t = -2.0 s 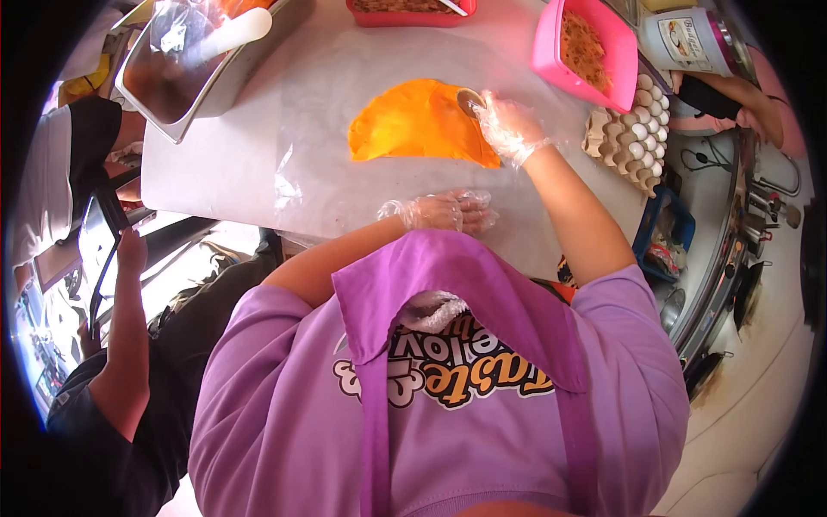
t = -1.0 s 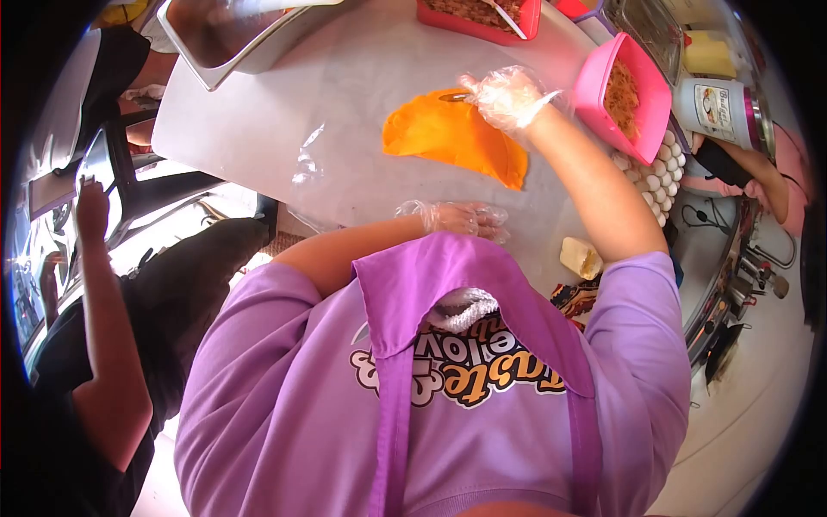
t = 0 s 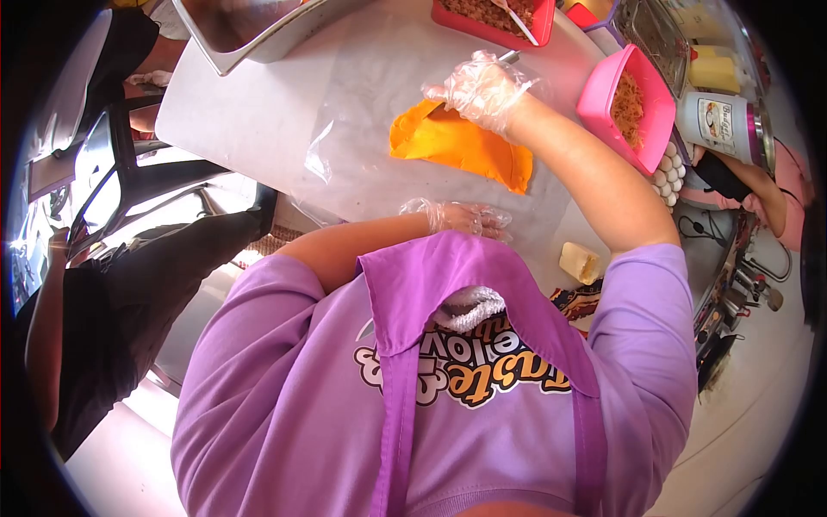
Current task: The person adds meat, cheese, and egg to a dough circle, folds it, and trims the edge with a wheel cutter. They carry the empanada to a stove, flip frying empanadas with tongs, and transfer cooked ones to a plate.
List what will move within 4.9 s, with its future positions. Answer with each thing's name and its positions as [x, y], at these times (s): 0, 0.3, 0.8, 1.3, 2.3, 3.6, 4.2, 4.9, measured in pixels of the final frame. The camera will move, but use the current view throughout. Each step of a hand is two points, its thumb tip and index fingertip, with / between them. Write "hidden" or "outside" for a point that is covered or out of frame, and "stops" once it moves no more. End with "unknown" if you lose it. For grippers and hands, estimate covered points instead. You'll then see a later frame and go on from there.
metal wheel cutter: [455, 101] [444, 110] [417, 155] [563, 168] hidden [605, 181] stops
large orange dough trimming: hidden hidden hidden [421, 128] [434, 112] outside hidden hidden
left hand: [478, 251]/[503, 244] [477, 250]/[502, 242] [481, 251]/[507, 240] [450, 204]/[474, 175] [354, 127]/[352, 118] unknown
right hand: [458, 98]/[435, 95] [446, 107]/[429, 110] [420, 166]/[399, 153] [550, 179]/[562, 167] [504, 133]/[478, 123] [496, 178]/[483, 169] [504, 189]/[509, 175] [505, 173]/[515, 168]

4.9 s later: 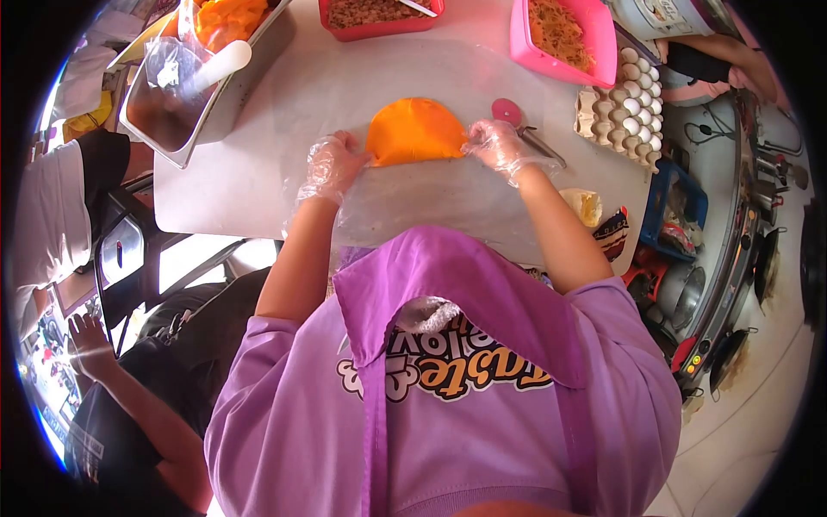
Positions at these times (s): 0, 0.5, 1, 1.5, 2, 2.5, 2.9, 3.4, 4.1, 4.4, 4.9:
metal wheel cutter: [522, 127] [522, 127] [522, 127] [522, 127] [522, 127] [522, 127] [522, 127] [522, 127] [512, 104] [449, 94] [418, 90]
left hand: [370, 157]/[354, 147] [366, 136]/[347, 128] [372, 132]/[354, 121] [376, 111]/[360, 104] [389, 100]/[367, 94] [400, 99]/[376, 92] [414, 100]/[385, 86] [380, 76]/[391, 82] [353, 132]/[351, 112] stops
right hand: [464, 147]/[472, 138] [461, 131]/[476, 125] [459, 124]/[476, 119] [445, 109]/[467, 100] [437, 97]/[458, 87] [432, 102]/[451, 84] [420, 99]/[436, 74] [414, 85]/[426, 79] [524, 130]/[524, 102] [470, 107]/[479, 107] [452, 102]/[465, 99]

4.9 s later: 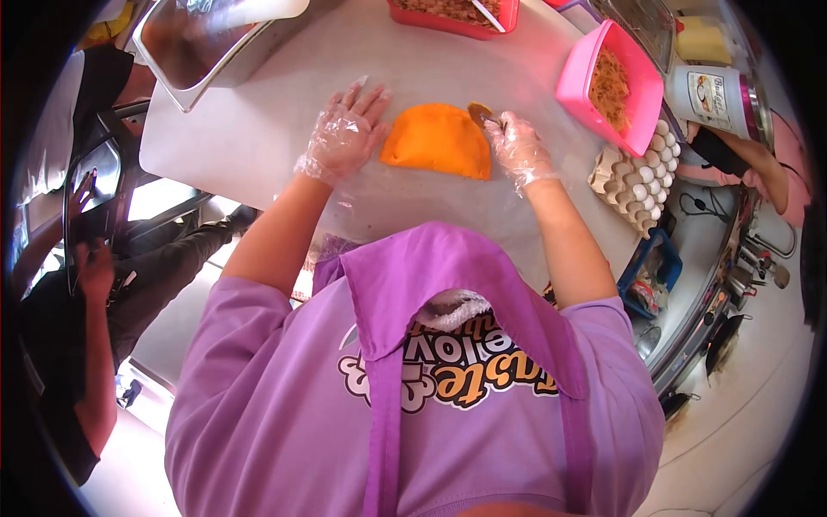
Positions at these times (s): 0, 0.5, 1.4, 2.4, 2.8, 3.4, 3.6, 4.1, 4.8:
metal wheel cutter: [488, 119] [468, 110] [440, 102] [426, 106] [415, 111] [403, 140] [427, 138] [455, 140] [471, 173]
thin orange dough strip: hidden hidden hidden hidden hidden [366, 158] [395, 157] [411, 141] [361, 78]
right hand: [489, 123]/[501, 122] [473, 116]/[486, 113] [446, 105]/[460, 95] [434, 102]/[430, 96] [440, 119]/[416, 103] [417, 131]/[398, 118] [442, 130]/[428, 112] [465, 136]/[461, 92] [456, 170]/[504, 112]

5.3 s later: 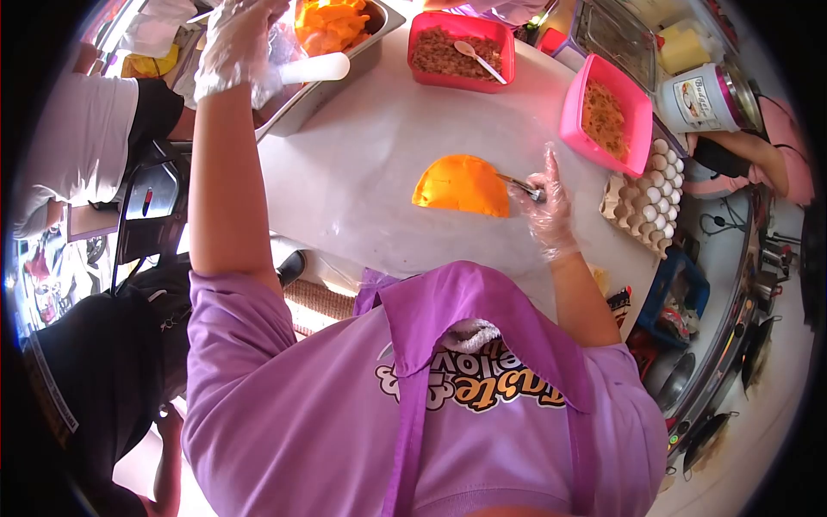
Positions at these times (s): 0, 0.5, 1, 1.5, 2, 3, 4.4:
metal wheel cutter: [525, 187] [564, 208] [586, 222] [590, 232] stops
clear plastic sheet: [446, 222] [446, 222] [446, 222] [446, 222] [446, 222] [446, 222] [452, 205]
left hand: outside [348, 28]/outside [332, 246]/[280, 240] [361, 270]/[359, 265] [364, 251]/[380, 242] [368, 261]/[383, 253] [351, 236]/[381, 222]
right hand: [510, 189]/[552, 144] [566, 203]/[588, 197] [599, 221]/[620, 219] [482, 182]/[483, 159] [450, 217]/[457, 172] [397, 80]/[401, 76] [422, 246]/[397, 205]

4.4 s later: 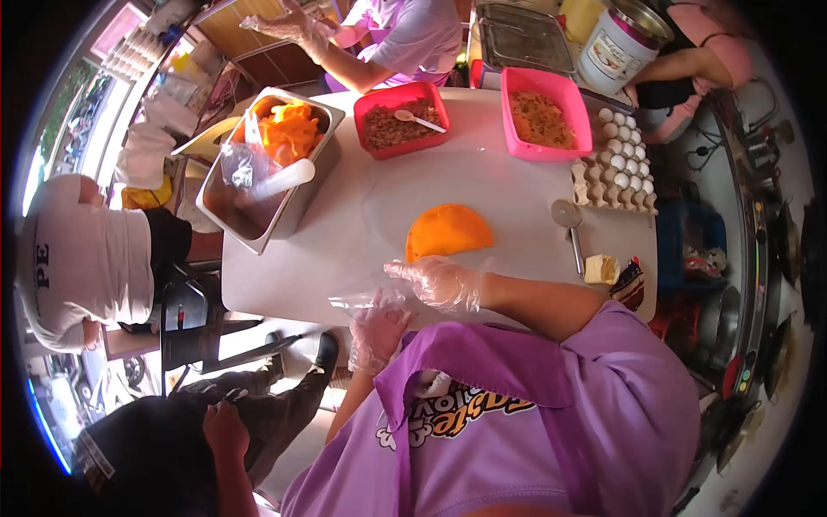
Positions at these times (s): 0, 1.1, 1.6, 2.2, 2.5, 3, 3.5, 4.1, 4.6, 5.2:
raw orange empanada: [448, 231] [435, 225] [508, 243] [556, 248] [559, 248] [581, 274] [598, 379] [657, 444] [693, 430] [718, 396]
clear plastic sheet: [439, 252] [434, 230] [459, 201] [452, 216] [448, 229] [448, 238] [479, 269] hidden hidden hidden
left hand: [363, 305]/[385, 286] [401, 203]/[438, 184] [488, 219]/[495, 193] [345, 214]/[418, 189] [371, 262]/[372, 243] [345, 257]/[337, 243] [436, 245]/[426, 196] [690, 421]/[682, 431] [715, 415]/[703, 428] [738, 386]/[726, 402]
right hand: [418, 292]/[388, 266] [450, 250]/[443, 228] [517, 211]/[496, 200] [577, 226]/[548, 214] [581, 241]/[553, 219] [606, 265]/[586, 238] [594, 380]/[607, 351] [675, 456]/[685, 440] outside outside

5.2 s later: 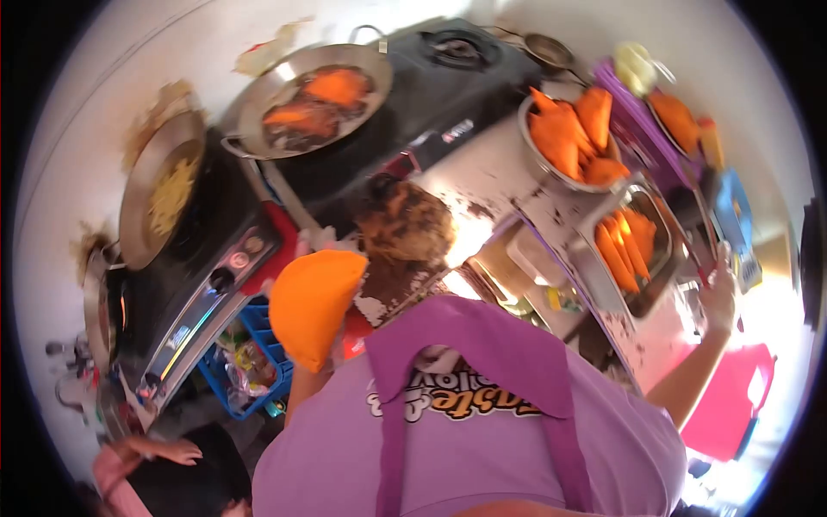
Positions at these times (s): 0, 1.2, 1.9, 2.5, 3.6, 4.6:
raw orange empanada: [314, 304] [349, 251] [466, 235] [551, 220] [556, 189] hidden
red-handled metal tongs: [698, 239] [685, 219] [670, 275] [667, 272] [666, 268] [666, 259]
left hand: [262, 279]/[294, 239] [383, 236]/[387, 206] [465, 201]/[493, 190] [544, 175]/[562, 175] [556, 161]/[571, 160] unknown
right hand: [709, 285]/[724, 242] [695, 276]/[708, 255] [693, 311]/[704, 281] [698, 303]/[699, 283] [699, 313]/[706, 283] [703, 287]/[690, 266]

